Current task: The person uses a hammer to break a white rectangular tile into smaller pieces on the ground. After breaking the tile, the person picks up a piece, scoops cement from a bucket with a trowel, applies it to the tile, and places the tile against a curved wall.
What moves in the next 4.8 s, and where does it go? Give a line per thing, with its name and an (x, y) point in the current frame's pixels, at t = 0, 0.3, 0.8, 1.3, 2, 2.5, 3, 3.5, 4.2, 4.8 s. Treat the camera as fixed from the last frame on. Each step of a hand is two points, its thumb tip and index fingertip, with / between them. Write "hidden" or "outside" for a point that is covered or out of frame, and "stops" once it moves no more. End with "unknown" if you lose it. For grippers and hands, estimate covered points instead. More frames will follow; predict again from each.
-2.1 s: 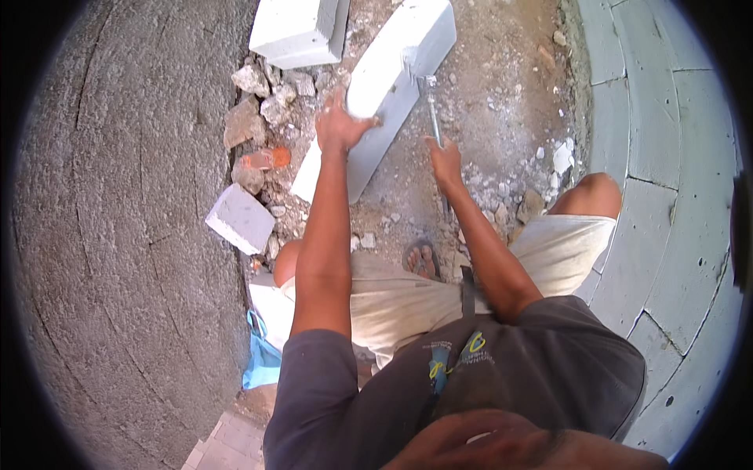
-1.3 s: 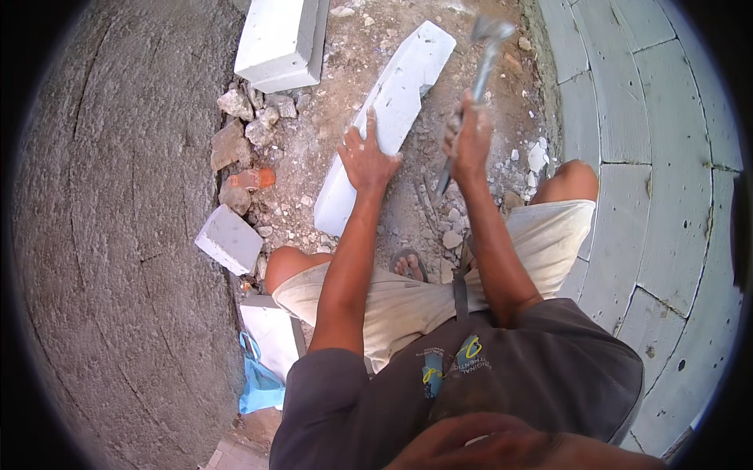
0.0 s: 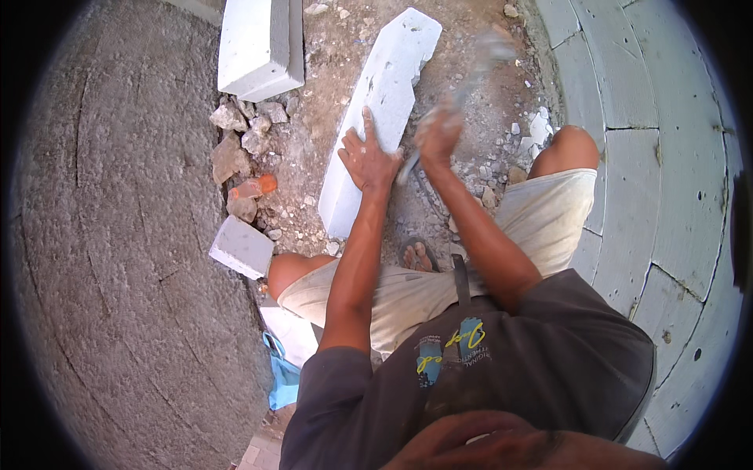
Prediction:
long white concrete block: (376, 112) (375, 111) (370, 112) (362, 109) (358, 110) (350, 107) (350, 109) (350, 106) (383, 115) (404, 115)
metal-handled hatchet hammer: (453, 103) (484, 80) (456, 91) (467, 77) (400, 126) (426, 118) (414, 115) (484, 148) (516, 164) (518, 179)
left hand: (400, 151)/(363, 111) (397, 147)/(360, 108) (387, 149)/(349, 110) (377, 141)/(337, 103) (375, 143)/(335, 106) (360, 138)/(314, 112) (360, 138)/(317, 111) (363, 124)/(316, 94) (376, 136)/(352, 85) (381, 122)/(414, 98)
right hand: (448, 85)/(436, 104) (483, 73)/(470, 94) (457, 87)/(446, 111) (462, 78)/(449, 100) (390, 118)/(394, 125) (409, 118)/(403, 117) (391, 113)/(396, 102) (471, 143)/(476, 154) (511, 148)/(506, 159) (512, 165)/(518, 173)

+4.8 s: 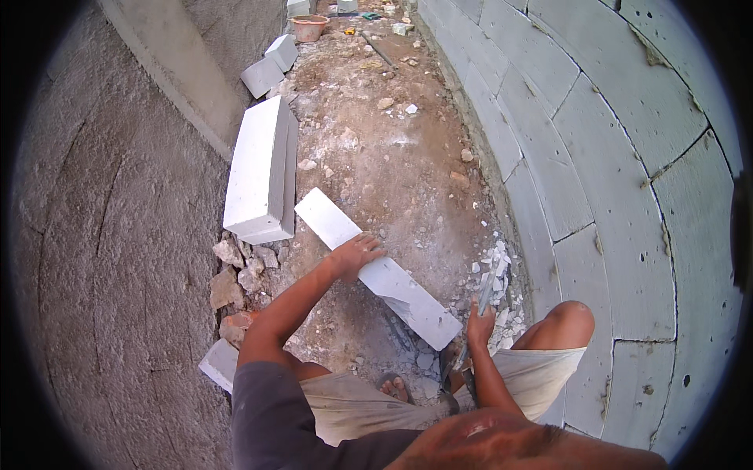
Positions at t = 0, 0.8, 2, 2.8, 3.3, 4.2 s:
long white concrete block: (375, 269) (362, 241) (358, 244) (366, 224) stops
metal-handled hatchet hammer: (480, 311) (456, 282) (434, 300) (455, 254) (492, 271) (453, 292)
left hand: (356, 275)/(383, 253) (345, 247)/(361, 219) (372, 282)/(400, 251) (401, 258)/(418, 221) (395, 225)/(384, 199) (385, 210)/(371, 194)
right hand: (472, 301)/(481, 306) (446, 277)/(447, 284) (431, 286)/(431, 297) (446, 249)/(449, 258) (473, 282)/(471, 285) (446, 301)/(455, 304)

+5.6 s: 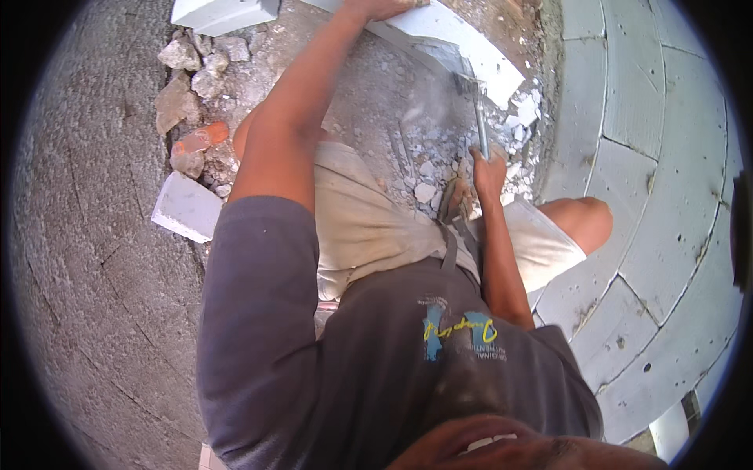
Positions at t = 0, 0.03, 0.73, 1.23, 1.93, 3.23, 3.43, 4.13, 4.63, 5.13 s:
long white concrete block: (412, 31) (412, 31) (449, 54) (431, 44) (434, 39) (429, 30) (428, 33) (421, 21) stops
metal-handled hatchet hammer: (481, 129) (480, 131) (488, 115) (492, 113) (577, 173) (501, 124) (578, 163) (496, 121) (484, 124) (487, 116)
left hand: outside outside (256, 176)/(248, 177) (417, 2)/outside outside outside outside outside outside outside
right hand: (476, 140)/(480, 148) (472, 143)/(476, 149) (468, 128)/(468, 139) (479, 126)/(481, 134) (525, 114)/(511, 117) (480, 132)/(486, 139) (531, 125)/(524, 146) (486, 131)/(490, 139) (476, 135)/(481, 137) (479, 126)/(483, 130)

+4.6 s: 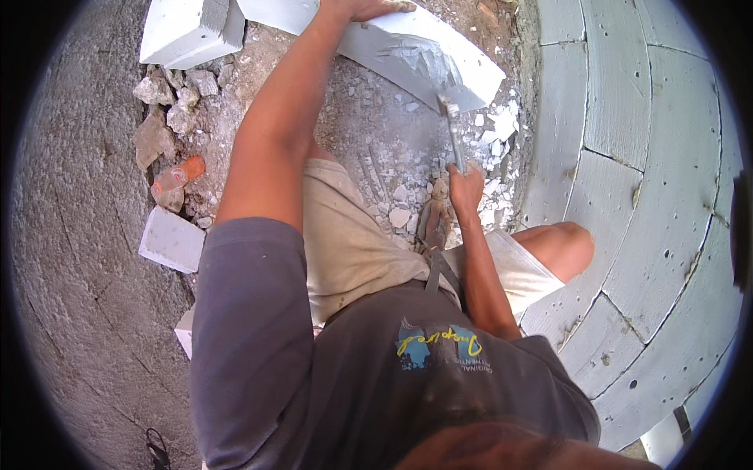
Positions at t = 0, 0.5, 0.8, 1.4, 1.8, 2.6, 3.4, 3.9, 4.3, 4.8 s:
long white concrete block: (379, 35) (382, 39) (395, 53) (385, 41) (384, 40) (410, 62) (408, 60) (388, 45) (380, 35) (381, 38)
metal-handled hatchet hammer: (456, 147) (459, 139) (460, 140) (460, 147) (447, 145) (486, 162) (466, 141) (478, 131) (460, 121) (489, 118)
right hand: (448, 160)/(455, 160) (451, 150)/(456, 154) (455, 155)/(456, 162) (452, 158)/(462, 160) (446, 154)/(455, 157) (476, 148)/(468, 157) (455, 161)/(458, 164) (463, 150)/(461, 157) (459, 136)/(462, 140) (473, 140)/(472, 148)

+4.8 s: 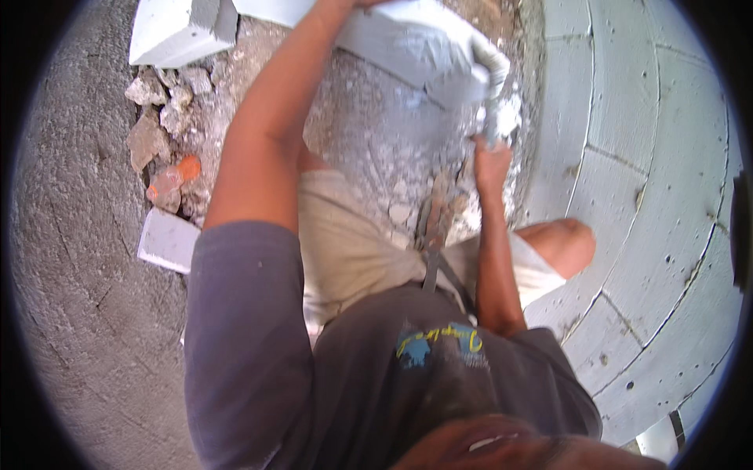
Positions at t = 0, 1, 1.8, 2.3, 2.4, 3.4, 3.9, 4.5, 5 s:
long white concrete block: (380, 31) (375, 29) (375, 28) (370, 32) (378, 34) (369, 33) (367, 24) (364, 24) (376, 34)
metal-handled hatchet hammer: (492, 114) (542, 133) (459, 126) (497, 112) (564, 168) (469, 115) (453, 123) (445, 132) (457, 129)
right hand: (475, 136)/(474, 144) (498, 143)/(491, 148) (454, 150)/(461, 152) (482, 135)/(478, 143) (497, 132)/(490, 132) (461, 131)/(462, 139) (460, 143)/(459, 148) (451, 151)/(452, 151) (457, 151)/(459, 153)

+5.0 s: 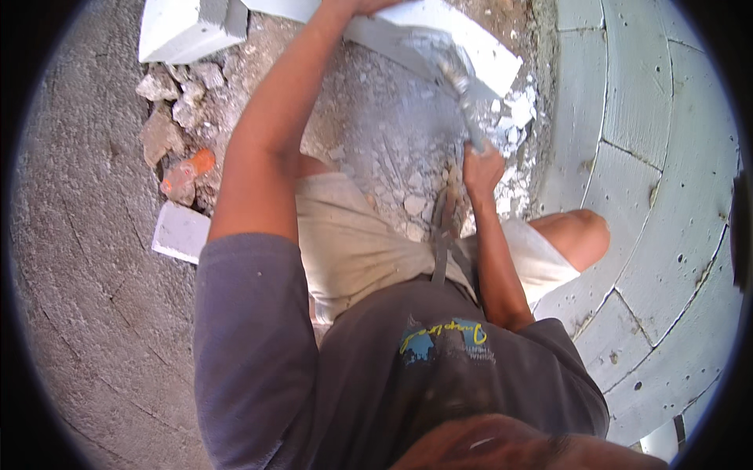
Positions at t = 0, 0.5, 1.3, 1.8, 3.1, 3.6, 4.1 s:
long white concrete block: (388, 26) (390, 27) (385, 20) (395, 25) (414, 36) stops
metal-handled hatchet hammer: (472, 121) (444, 125) (377, 111) (306, 154) (291, 181) (333, 147) (233, 161)
left hand: outside outside outside outside (349, 48)/(354, 10) (265, 78)/(254, 50) (280, 72)/(255, 40)
right hand: (472, 143)/(473, 145) (452, 147)/(458, 151) (370, 159)/(377, 155) (308, 191)/(333, 170) (293, 210)/(288, 185) (467, 247)/(457, 219) (473, 214)/(468, 229)

